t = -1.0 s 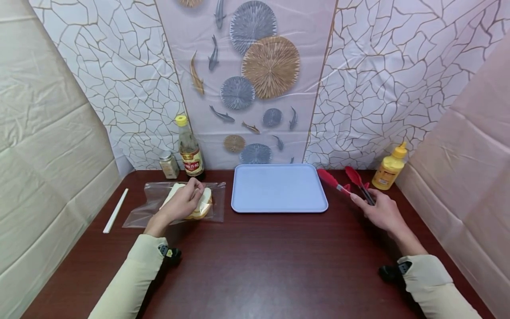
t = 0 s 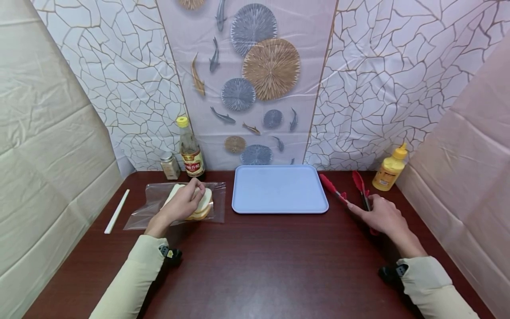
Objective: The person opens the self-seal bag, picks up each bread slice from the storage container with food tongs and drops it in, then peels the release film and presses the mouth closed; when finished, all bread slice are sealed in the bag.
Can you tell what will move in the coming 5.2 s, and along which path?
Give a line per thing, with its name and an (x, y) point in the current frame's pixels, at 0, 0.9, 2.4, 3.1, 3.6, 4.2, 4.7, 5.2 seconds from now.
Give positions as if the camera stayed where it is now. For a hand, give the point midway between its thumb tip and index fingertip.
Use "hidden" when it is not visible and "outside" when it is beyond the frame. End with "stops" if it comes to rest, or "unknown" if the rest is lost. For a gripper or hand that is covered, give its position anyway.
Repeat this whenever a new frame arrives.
left hand: (210, 190) (210, 190) (224, 182) (229, 185) (231, 188) (229, 187) (229, 183) (227, 181)
right hand: (362, 206) (351, 182) (227, 187) (230, 185) (232, 188) (233, 188) (232, 183) (234, 181)

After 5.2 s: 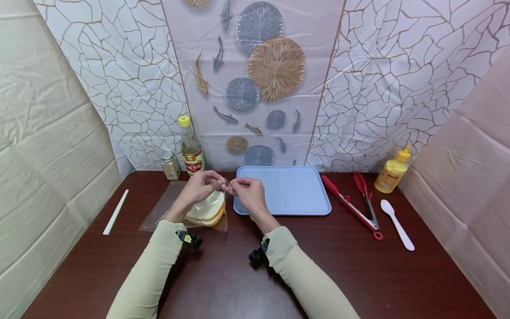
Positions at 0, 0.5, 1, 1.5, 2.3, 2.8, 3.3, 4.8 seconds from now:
clear self-seal bag with bread slices: (195, 207) (195, 208) (197, 208) (196, 207) (196, 206) (196, 199) (197, 198) (243, 179)
thin clear release film strip: hidden (239, 206) (254, 212) (269, 218) (279, 225) stops
left hand: (229, 182) (227, 183) (229, 186) (227, 189) (225, 178) (218, 163) (219, 161) (214, 143)
right hand: (236, 182) (250, 193) (274, 205) (299, 218) (315, 218) (277, 214) (224, 217) (282, 162)

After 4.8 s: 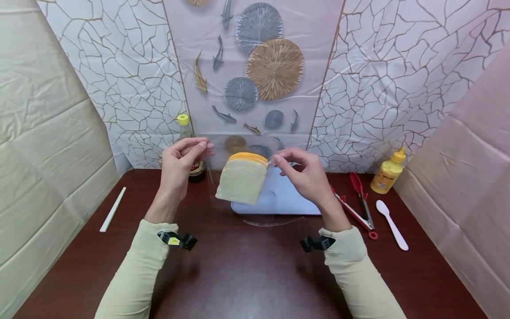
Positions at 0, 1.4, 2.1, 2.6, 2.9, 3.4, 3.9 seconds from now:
clear self-seal bag with bread slices: (241, 177) (278, 192) (277, 195) (273, 200) (273, 201) (265, 193) (189, 216)
left hand: (213, 141) (244, 157) (245, 156) (239, 164) (240, 162) (232, 163) (171, 169)
right hand: (279, 161) (322, 159) (324, 159) (327, 169) (327, 168) (310, 167) (237, 175)

